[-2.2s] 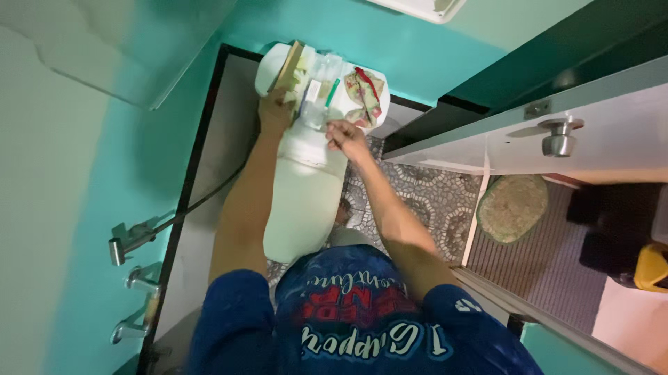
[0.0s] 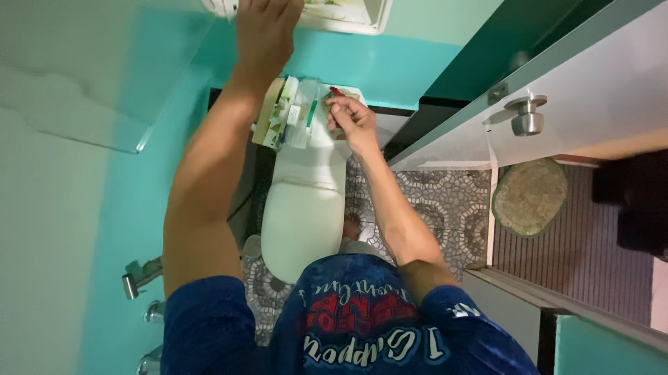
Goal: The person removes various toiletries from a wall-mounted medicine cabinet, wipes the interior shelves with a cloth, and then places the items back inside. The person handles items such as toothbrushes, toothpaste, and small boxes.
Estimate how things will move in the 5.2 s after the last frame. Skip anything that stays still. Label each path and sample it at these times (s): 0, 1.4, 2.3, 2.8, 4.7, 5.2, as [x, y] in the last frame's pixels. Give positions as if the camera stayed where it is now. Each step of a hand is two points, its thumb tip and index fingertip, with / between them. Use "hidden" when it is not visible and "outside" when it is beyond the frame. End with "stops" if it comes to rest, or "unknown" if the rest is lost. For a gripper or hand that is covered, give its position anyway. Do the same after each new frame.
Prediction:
green and white leaf-patterned packet: [332, 8] [278, 108] [276, 108] [278, 105] [272, 91] [272, 91]
small round white toiletry: hidden hidden hidden hidden [271, 51] [293, 101]
left hand: [283, 13]/[296, 3] [268, 128]/[267, 120] [271, 137]/[266, 124] [278, 137]/[275, 126] [284, 41]/[277, 41] [297, 112]/[297, 97]
right hand: [335, 106]/[329, 102] [312, 149]/[312, 148] [310, 149]/[309, 149] [307, 145]/[306, 145] [341, 110]/[337, 104] [342, 122]/[339, 117]

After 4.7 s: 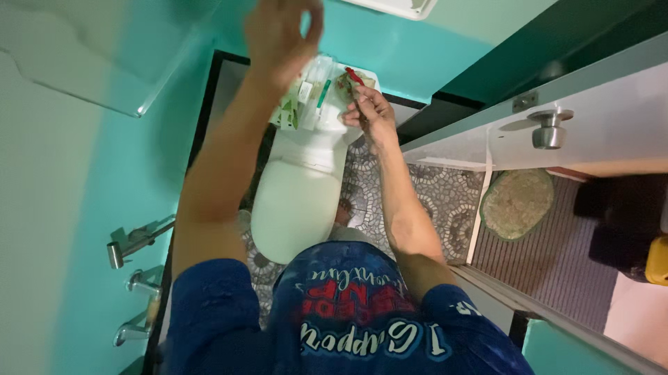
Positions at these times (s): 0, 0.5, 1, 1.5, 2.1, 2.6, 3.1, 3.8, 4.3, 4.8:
floral cloth with red trim: [355, 84] [355, 84] [355, 84] [355, 84] [355, 84] [355, 84] [355, 84] [355, 84] [357, 97] [387, 100]
small round white toiletry: [306, 23] [308, 78] hidden hidden [318, 88] [318, 88] [318, 88] hidden hidden hidden
small white sachet: hidden hidden hidden hidden hidden hidden hidden [306, 87] [310, 86] [318, 100]
left hand: [319, 12]/[313, 11] [309, 89]/[311, 73] [307, 96]/[310, 71] [320, 79]/[318, 73] outside unknown
right hand: [362, 96]/[357, 88] [358, 107]/[355, 101] [358, 104]/[354, 100] [355, 103]/[351, 98] [349, 104]/[344, 98] [351, 103]/[345, 98] [361, 103]/[354, 97] [363, 112]/[381, 99] [365, 112]/[372, 104] [399, 103]/[396, 98]

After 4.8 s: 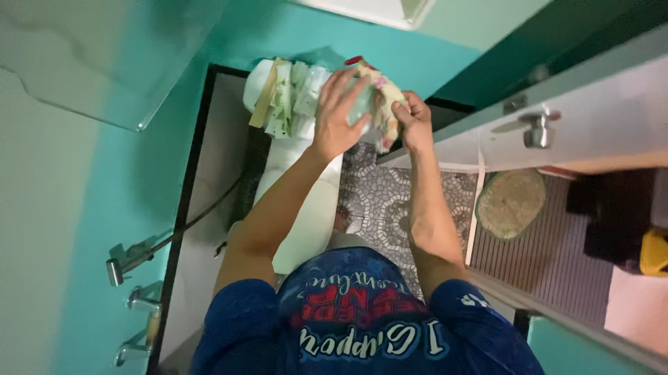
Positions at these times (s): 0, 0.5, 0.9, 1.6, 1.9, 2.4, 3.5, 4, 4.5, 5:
floral cloth with red trim: [382, 102] [390, 180] [378, 175] [349, 182] [336, 144] [343, 118] outside outside outside outside
left hand: [366, 117]/[362, 81] [387, 162]/[389, 139] [367, 147]/[371, 132] [348, 158]/[345, 143] [334, 152]/[317, 135] [337, 113]/[326, 88] outside outside outside outside
right hand: [394, 105]/[391, 100] [399, 143]/[406, 117] [396, 163]/[395, 147] [361, 158]/[364, 149] [353, 172]/[356, 157] [351, 133]/[349, 114] outside outside outside outside

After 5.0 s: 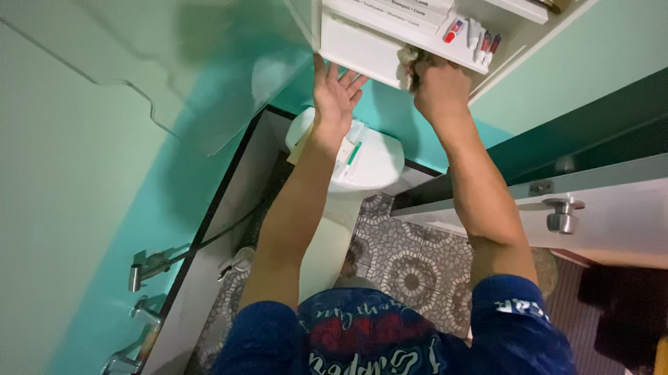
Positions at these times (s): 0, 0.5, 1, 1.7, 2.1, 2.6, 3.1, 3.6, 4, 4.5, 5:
floral cloth with red trim: [408, 65] [328, 42] [397, 68] [374, 67] [396, 81] [439, 91] [437, 91] [422, 80] [437, 93] [449, 100] [375, 70]
left hand: [314, 60]/[340, 50] [304, 60]/[335, 54] [303, 61]/[339, 52] [303, 64]/[339, 58] [381, 110]/[377, 82] [420, 107]/[442, 80] [447, 95]/[439, 83] [426, 77]/[420, 61] [439, 94]/[436, 86] [442, 125]/[452, 112] [376, 86]/[379, 75]
right hand: [418, 81]/[413, 70] [340, 45]/[335, 32] [404, 71]/[406, 60] [377, 80]/[375, 69] [414, 96]/[418, 50] [448, 139]/[464, 116] [456, 132]/[488, 106] [466, 122]/[493, 100] [468, 123]/[493, 100] [471, 121]/[500, 94] [465, 119]/[496, 97]

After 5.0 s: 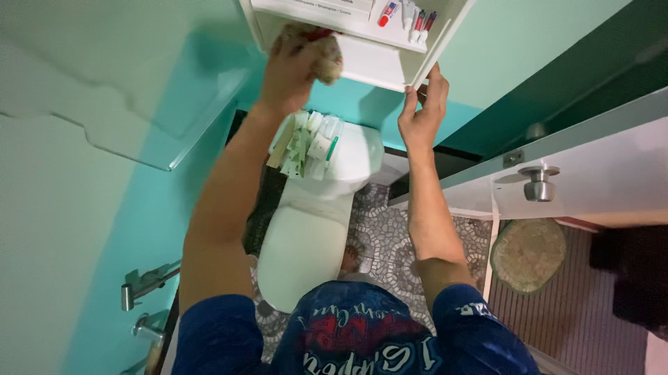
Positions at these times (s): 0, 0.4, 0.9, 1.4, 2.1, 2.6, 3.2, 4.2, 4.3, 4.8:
floral cloth with red trim: [316, 52] [365, 65] [312, 46] [357, 57] [381, 67] [350, 56] [347, 57] [319, 44] [322, 46] [383, 64]
left hand: [321, 68]/[321, 57] [369, 91]/[375, 68] [308, 63]/[326, 53] [364, 80]/[371, 63] [387, 92]/[394, 70] [355, 79]/[353, 39] [336, 87]/[350, 41] [325, 53]/[303, 21] [326, 57]/[307, 27] [386, 93]/[397, 51]

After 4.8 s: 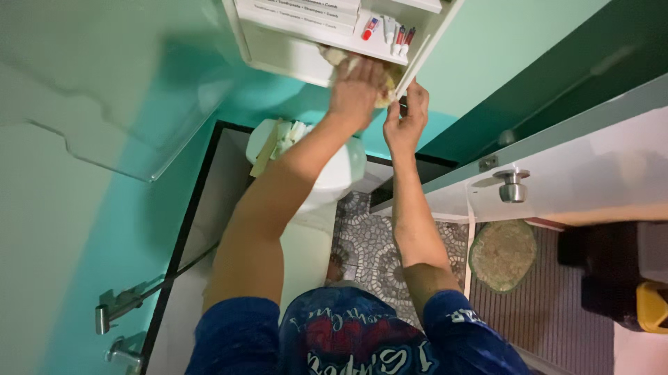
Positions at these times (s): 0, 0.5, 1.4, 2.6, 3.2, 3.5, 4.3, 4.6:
floral cloth with red trim: [365, 73] [305, 50] [312, 50] [336, 53] [386, 74] [361, 86] [360, 179] [370, 195]
left hand: [369, 101]/[378, 60] [327, 72]/[316, 65] [321, 61]/[311, 42] [359, 47]/[351, 22] [382, 88]/[392, 81] [342, 102]/[351, 93] [357, 184]/[359, 177] [360, 190]/[362, 186]
right hand: [396, 101]/[408, 74] [394, 98]/[411, 74] [394, 96]/[409, 74] [400, 91]/[413, 72] [397, 96]/[411, 74] [393, 94]/[410, 72] [377, 192]/[374, 177] [371, 212]/[372, 197]

